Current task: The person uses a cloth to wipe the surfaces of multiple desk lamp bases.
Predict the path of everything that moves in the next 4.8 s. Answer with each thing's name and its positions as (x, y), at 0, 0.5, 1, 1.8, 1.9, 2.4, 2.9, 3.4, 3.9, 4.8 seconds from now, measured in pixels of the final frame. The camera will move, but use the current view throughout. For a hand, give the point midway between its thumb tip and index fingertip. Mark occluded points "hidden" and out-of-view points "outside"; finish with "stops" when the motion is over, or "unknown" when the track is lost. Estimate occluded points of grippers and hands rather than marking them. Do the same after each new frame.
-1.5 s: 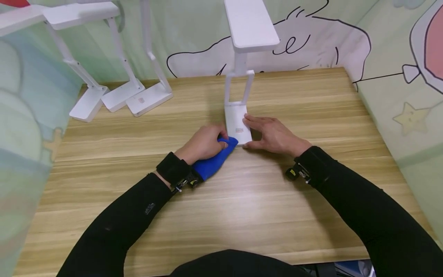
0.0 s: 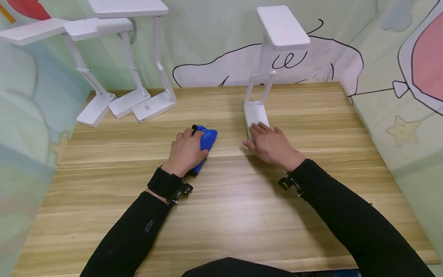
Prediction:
white folding desk lamp: (264, 72) (295, 63) (301, 58) stops
blue cleaning cloth: (206, 142) (206, 141) (207, 142) (200, 133) (201, 132) (221, 129) (230, 124) (244, 123) (247, 128) (246, 129)
left hand: (210, 141) (210, 141) (210, 141) (197, 125) (200, 123) (222, 125) (223, 127) (170, 105) (162, 110) (169, 113)
right hand: (252, 136) (272, 123) (280, 116) (263, 117) (255, 119) (231, 115) (236, 117) (252, 121) (257, 128) (255, 132)

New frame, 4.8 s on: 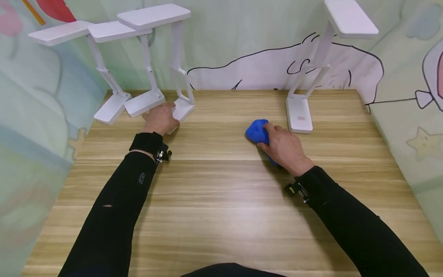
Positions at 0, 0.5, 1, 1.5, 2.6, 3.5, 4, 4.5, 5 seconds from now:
white folding desk lamp: (178, 68) (182, 74) (200, 86) (213, 89) (239, 99) (239, 98) stops
blue cleaning cloth: (258, 133) (258, 133) (262, 130) (262, 130) (238, 126) (233, 124) (232, 129) (234, 129) (243, 129)
left hand: (182, 114) (198, 123) (216, 136) (221, 140) (233, 135) unknown
right hand: (267, 136) (268, 135) (270, 130) (264, 131) (243, 128) (240, 128) (238, 136) (241, 136) (247, 136)

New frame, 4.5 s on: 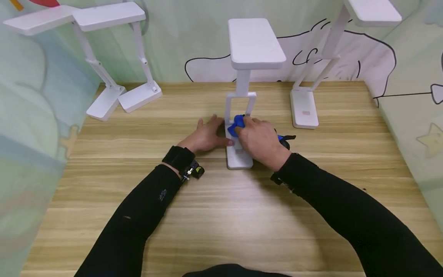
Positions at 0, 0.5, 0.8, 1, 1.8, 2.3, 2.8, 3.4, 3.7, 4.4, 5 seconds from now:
blue cleaning cloth: (237, 125) (246, 126) (244, 131) (245, 130) (244, 125) (246, 135) (244, 153) (249, 156) (243, 148) (239, 148) (231, 154)
right hand: (244, 133) (250, 132) (248, 138) (249, 135) (247, 132) (251, 143) (250, 160) (252, 165) (248, 155) (244, 155) (238, 159)

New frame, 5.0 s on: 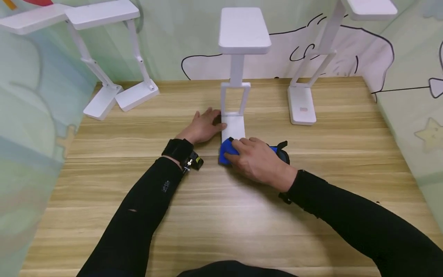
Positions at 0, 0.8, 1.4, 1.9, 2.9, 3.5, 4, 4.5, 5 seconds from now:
blue cleaning cloth: (228, 152) (243, 128) (231, 152) (237, 150) (238, 148) (263, 134) (253, 134) (251, 130) (258, 149)
right hand: (235, 157) (244, 133) (240, 159) (244, 157) (246, 158) (261, 119) (253, 118) (251, 113) (254, 131)

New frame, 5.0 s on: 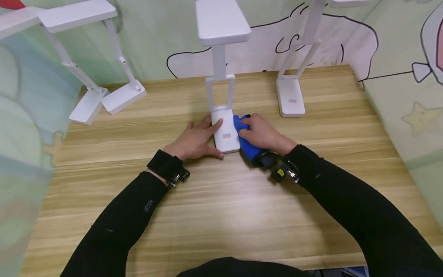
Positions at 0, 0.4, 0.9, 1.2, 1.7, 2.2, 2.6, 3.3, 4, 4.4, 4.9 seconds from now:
blue cleaning cloth: (248, 144) (252, 164) (241, 126) (240, 144) (238, 146) (231, 123) (233, 141) (232, 141) (192, 131) (186, 110) (217, 112)
right hand: (243, 126) (248, 143) (238, 111) (242, 123) (242, 137) (237, 126) (237, 150) (238, 124) (217, 138) (224, 142) (230, 143)

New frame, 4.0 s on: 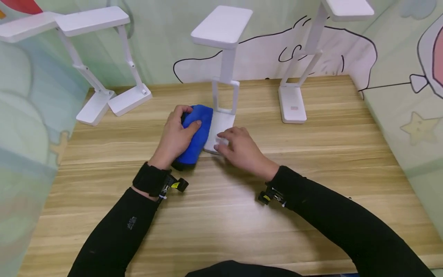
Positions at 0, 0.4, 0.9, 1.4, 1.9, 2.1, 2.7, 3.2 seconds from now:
white folding desk lamp: (226, 79) (227, 80) (229, 81) (230, 80) (229, 81) (231, 80) (237, 77) (239, 78)
blue cleaning cloth: (197, 134) (191, 113) (221, 116) (206, 125) (209, 123) (211, 127) (215, 127) (217, 132)
left hand: (203, 116) (199, 116) (226, 118) (212, 115) (220, 109) (221, 114) (223, 114) (225, 119)
right hand: (221, 141) (228, 145) (234, 146) (234, 146) (234, 146) (236, 145) (239, 143) (245, 125)

